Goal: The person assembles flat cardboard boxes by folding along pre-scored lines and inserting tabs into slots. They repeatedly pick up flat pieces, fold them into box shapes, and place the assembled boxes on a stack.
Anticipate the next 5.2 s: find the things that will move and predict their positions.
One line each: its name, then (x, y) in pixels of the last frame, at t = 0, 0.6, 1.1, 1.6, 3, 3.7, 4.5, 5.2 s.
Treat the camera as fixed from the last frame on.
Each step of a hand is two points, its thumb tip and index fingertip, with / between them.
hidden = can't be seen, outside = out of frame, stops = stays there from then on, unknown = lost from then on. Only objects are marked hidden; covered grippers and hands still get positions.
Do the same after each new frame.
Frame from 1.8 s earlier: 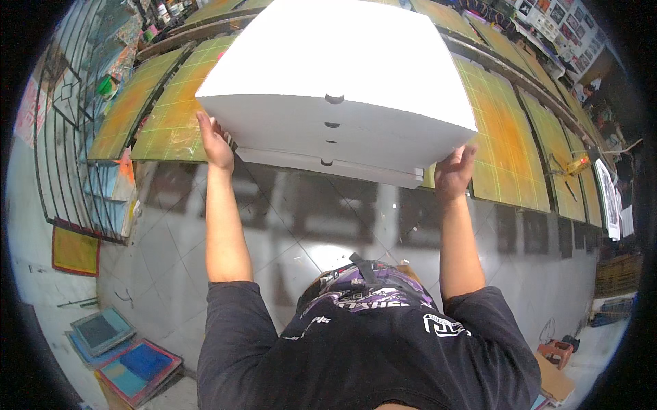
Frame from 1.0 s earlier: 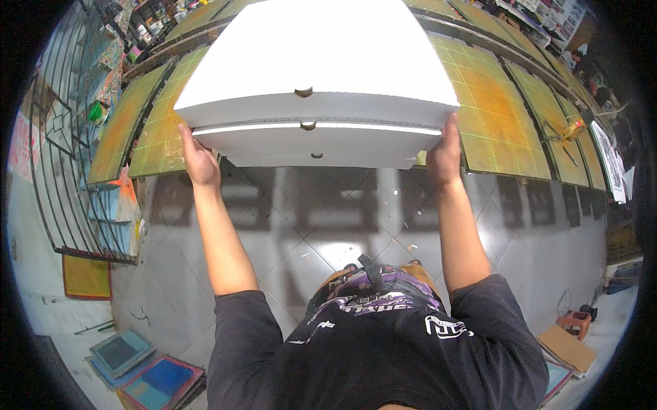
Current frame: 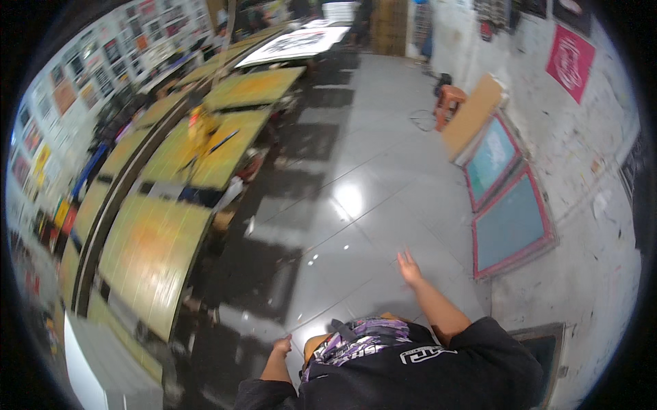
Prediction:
brown die-cut cardboard box blank: (472, 115) (472, 115) (472, 115) (482, 109) (523, 99) (319, 255) (187, 284) (207, 277)
left hand: (288, 334)/(289, 341) (327, 223)/(324, 231) (424, 132)/(418, 135) (445, 102)/(442, 106) (484, 70)/(491, 78) (520, 38)/(576, 60) (244, 332)/(227, 324) (248, 299)/(245, 287)
right hand: (398, 255)/(405, 254) (450, 241)/(453, 248) (473, 196)/(480, 203) (497, 95)/(502, 90) (405, 112)/(397, 124) (339, 129)/(338, 133) (199, 196)/(199, 208) (235, 269)/(212, 264)

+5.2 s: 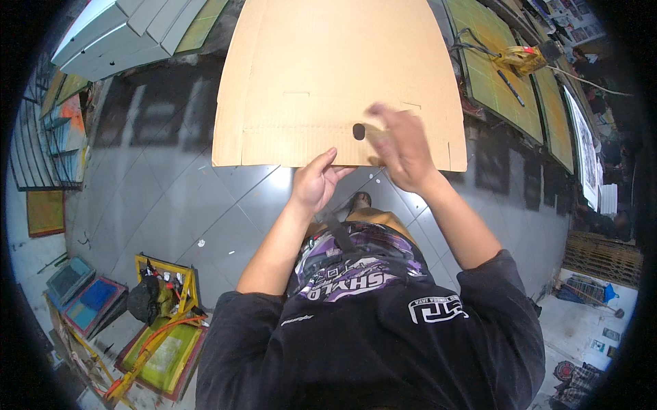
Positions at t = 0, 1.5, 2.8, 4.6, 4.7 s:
right hand: (377, 137)/(378, 101) (413, 104)/(403, 82) (295, 115)/(286, 83) (307, 107)/(306, 74) (305, 108)/(304, 76)

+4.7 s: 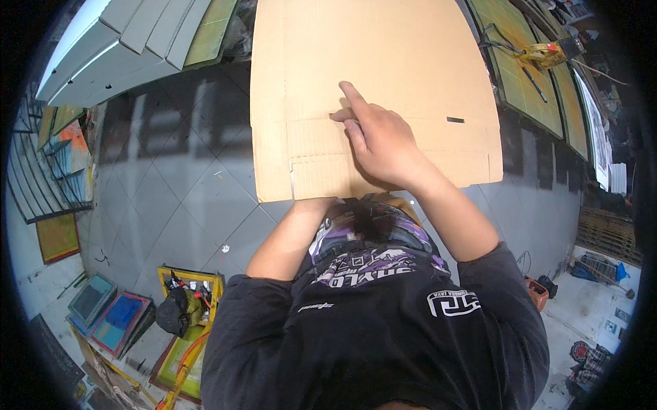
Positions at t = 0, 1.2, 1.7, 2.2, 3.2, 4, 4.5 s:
right hand: (353, 123)/(348, 85) (363, 130)/(350, 88) (363, 129)/(358, 86) (363, 132)/(352, 88) (353, 129)/(345, 84) (367, 121)/(359, 84) (358, 125)/(347, 89)

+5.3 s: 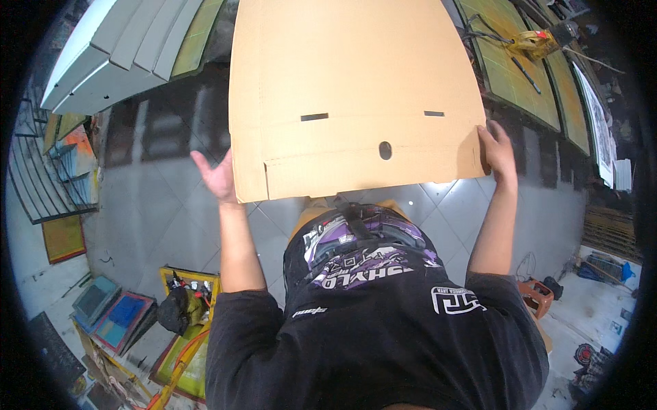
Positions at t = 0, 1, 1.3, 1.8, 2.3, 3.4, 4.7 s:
brown die-cut cardboard box blank: (351, 82) (341, 75) (340, 74) (335, 73) (332, 58) (331, 87) (349, 40)
right hand: (479, 123)/(484, 117) (463, 129)/(460, 126) (463, 129)/(460, 126) (462, 129)/(459, 127) (454, 133)/(452, 129) (421, 178)/(401, 149) (459, 112)/(441, 98)

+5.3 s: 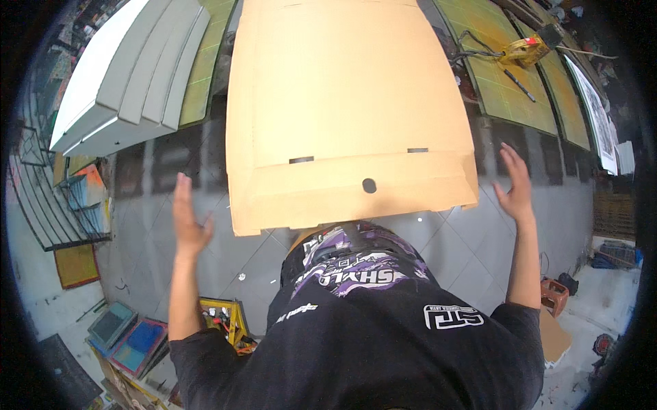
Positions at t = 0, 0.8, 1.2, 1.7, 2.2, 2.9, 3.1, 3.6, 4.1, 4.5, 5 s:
brown die-cut cardboard box blank: (344, 97) (338, 71) (338, 66) (341, 79) (342, 69) (338, 77) (332, 78) (333, 78) (335, 78) (333, 81) (326, 127)
left hand: (208, 205)/(197, 177) (215, 162)/(222, 136) (217, 153)/(219, 122) (240, 116)/(246, 111) (274, 115)/(247, 86) (244, 43)/(241, 37) (247, 31)/(246, 25) (244, 25)/(245, 16) (245, 24)/(243, 23) (246, 31)/(245, 26) (204, 214)/(190, 186)
right hand: (491, 183)/(494, 158) (498, 149)/(468, 120) (471, 145)/(472, 115) (444, 114)/(437, 110) (430, 121)/(433, 112) (432, 62)/(433, 56) (414, 31)/(413, 25) (410, 20)/(408, 11) (408, 15)/(415, 12) (411, 27)/(412, 24) (459, 202)/(471, 177)

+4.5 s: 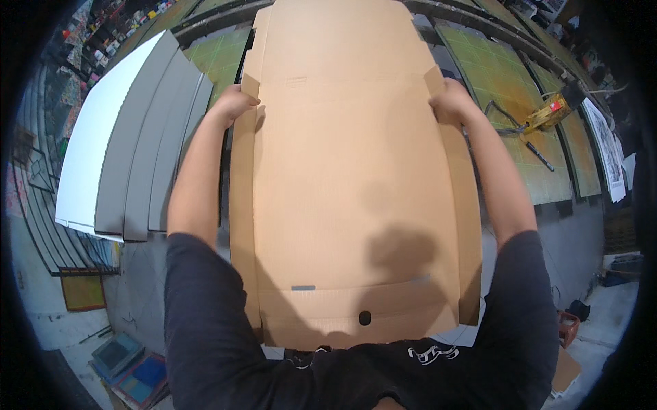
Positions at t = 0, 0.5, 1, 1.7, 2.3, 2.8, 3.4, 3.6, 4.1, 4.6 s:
brown die-cut cardboard box blank: (351, 164) (344, 218) (327, 241) (357, 262) (355, 258) (374, 246) (362, 247) (364, 245) (354, 241) (349, 227)
left hand: (253, 105)/(253, 96) (222, 311)/(206, 289) (227, 301)/(230, 286) (241, 334)/(250, 322) (278, 301)/(280, 294) (281, 292)/(288, 283) (280, 298)/(290, 289) (274, 293)/(280, 286) (285, 301)/(290, 295) (290, 303)/(291, 294)
right hand: (436, 102)/(437, 95) (472, 299)/(487, 275) (466, 301)/(467, 285) (459, 324)/(464, 304) (460, 320)/(455, 306) (476, 293)/(483, 282) (472, 277)/(475, 262) (468, 266)/(492, 226) (452, 273)/(469, 224) (454, 273)/(467, 220)

